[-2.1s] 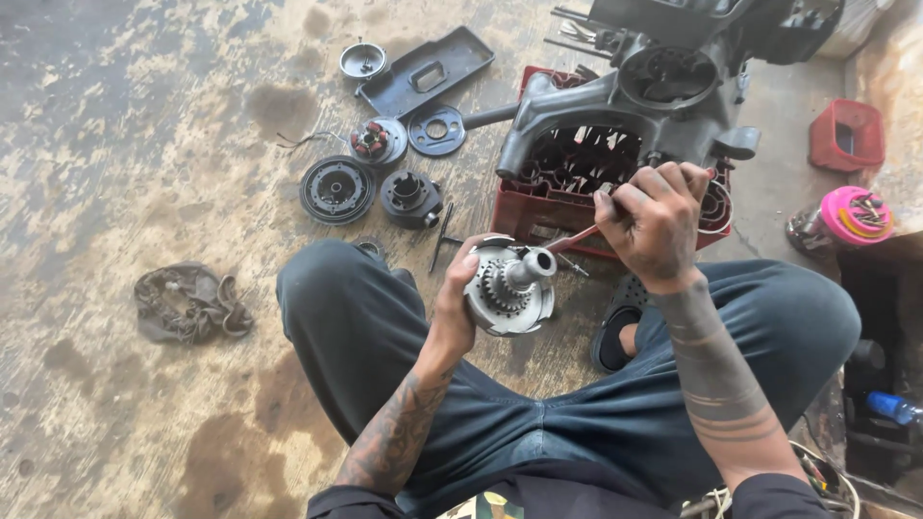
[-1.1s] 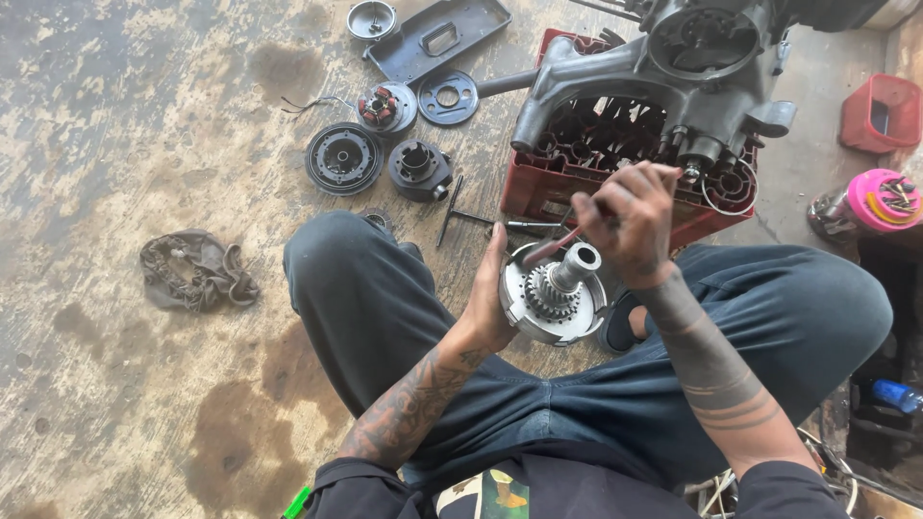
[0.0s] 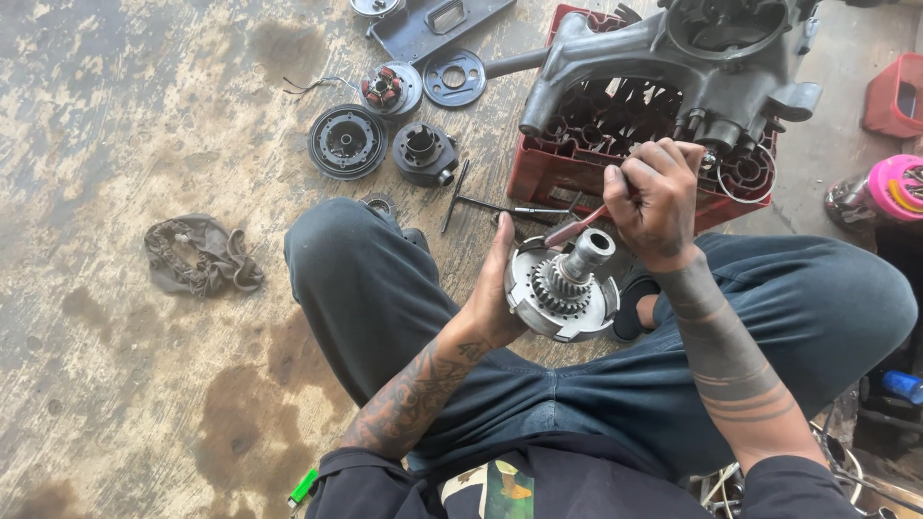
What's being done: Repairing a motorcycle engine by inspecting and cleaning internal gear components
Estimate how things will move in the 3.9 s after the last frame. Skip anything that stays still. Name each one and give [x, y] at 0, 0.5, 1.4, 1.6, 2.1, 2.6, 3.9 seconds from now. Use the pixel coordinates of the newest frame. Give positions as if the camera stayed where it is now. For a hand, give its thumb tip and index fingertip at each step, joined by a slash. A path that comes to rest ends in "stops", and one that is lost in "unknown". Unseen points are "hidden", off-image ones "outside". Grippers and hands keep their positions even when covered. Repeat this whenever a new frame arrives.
left hand: [512, 201]/[587, 237] [503, 210]/[579, 225] [558, 340]/[458, 217] [547, 325]/[482, 276] [547, 290]/[564, 231] [590, 296]/[560, 186] [614, 315]/[572, 162]
right hand: [607, 165]/[628, 194] [619, 156]/[644, 182] [717, 142]/[647, 187] [728, 150]/[658, 194] [586, 260]/[578, 227] [605, 211]/[606, 203] [636, 172]/[615, 213]

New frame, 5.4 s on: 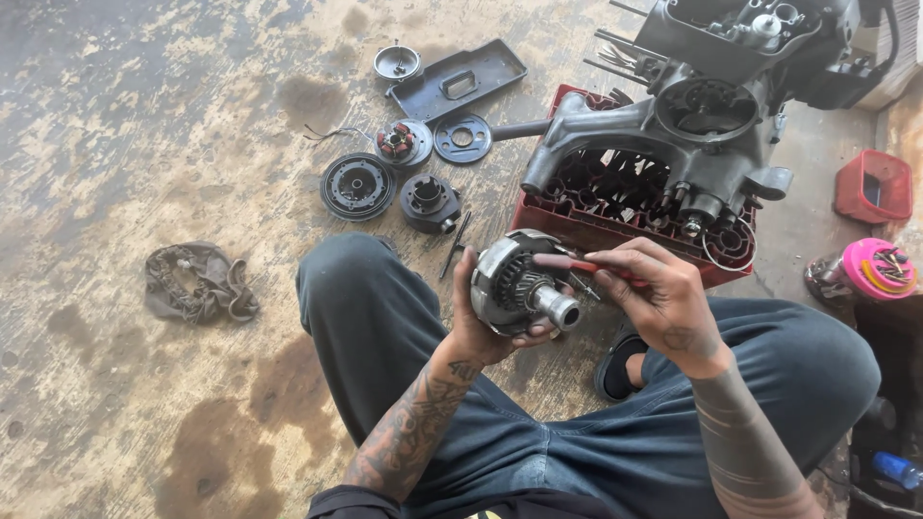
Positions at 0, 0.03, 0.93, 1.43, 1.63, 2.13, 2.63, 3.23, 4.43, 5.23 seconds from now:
left hand: [462, 255]/[559, 257] [464, 254]/[559, 257] [482, 248]/[576, 280] [501, 259]/[554, 257] [507, 268]/[546, 254] [507, 264]/[538, 258] [503, 258]/[536, 264] [502, 257]/[537, 265] [486, 250]/[513, 252] [493, 258]/[524, 254]
right hand: [593, 270]/[588, 253] [590, 271]/[585, 253] [620, 281]/[616, 276] [613, 282]/[617, 274] [626, 279]/[633, 266] [602, 298]/[609, 279] [614, 275]/[623, 263] [613, 278]/[621, 266] [616, 284]/[621, 268] [606, 296]/[612, 281]

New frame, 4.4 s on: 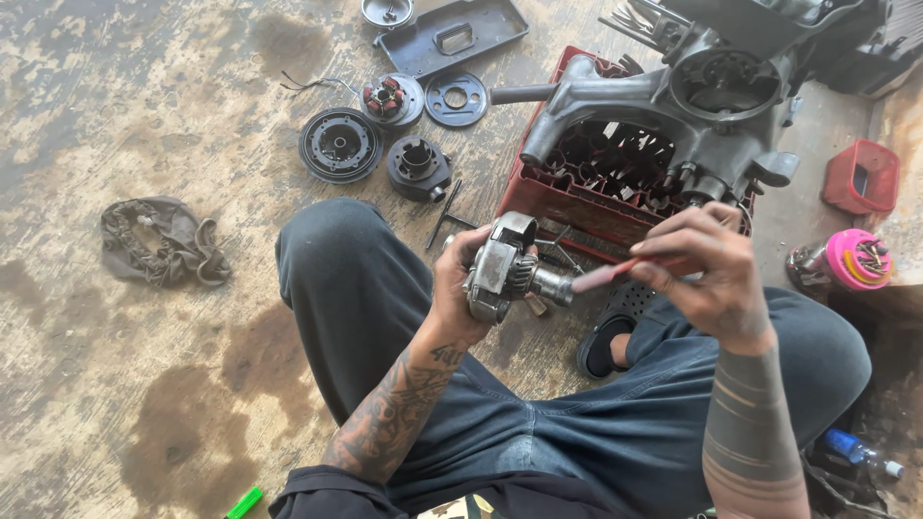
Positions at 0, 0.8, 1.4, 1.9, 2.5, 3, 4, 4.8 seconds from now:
left hand: [490, 225]/[519, 229] [498, 235]/[531, 233] [495, 234]/[520, 231] [476, 231]/[531, 227] [472, 220]/[506, 226] [486, 227]/[503, 215] [498, 232]/[510, 215] [499, 289]/[533, 226]
right hand: [629, 270]/[636, 254] [619, 283]/[626, 267] [622, 286]/[630, 268] [624, 277]/[635, 256] [629, 256]/[642, 241] [620, 250]/[632, 233] [629, 244]/[627, 245] [617, 252]/[614, 255]

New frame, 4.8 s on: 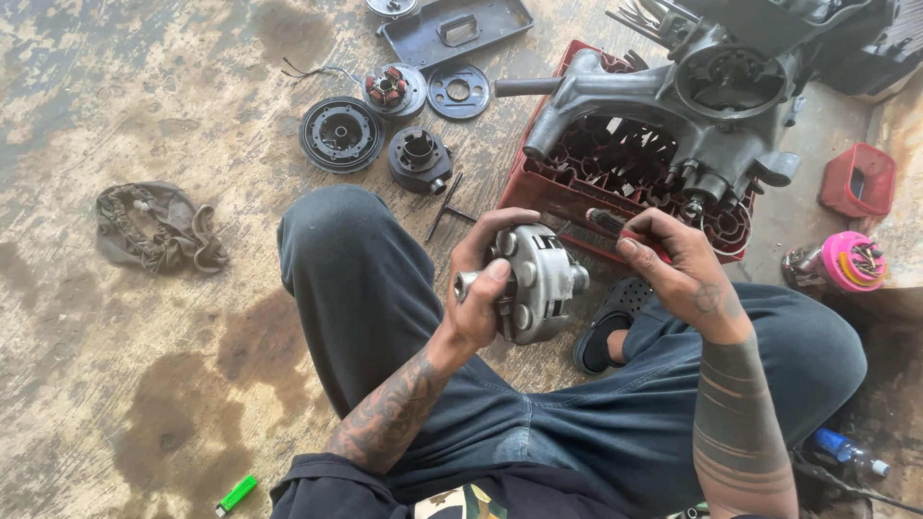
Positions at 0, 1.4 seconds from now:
left hand: [503, 274]/[538, 213] [464, 252]/[518, 213]
right hand: [620, 243]/[616, 247] [581, 306]/[557, 257]

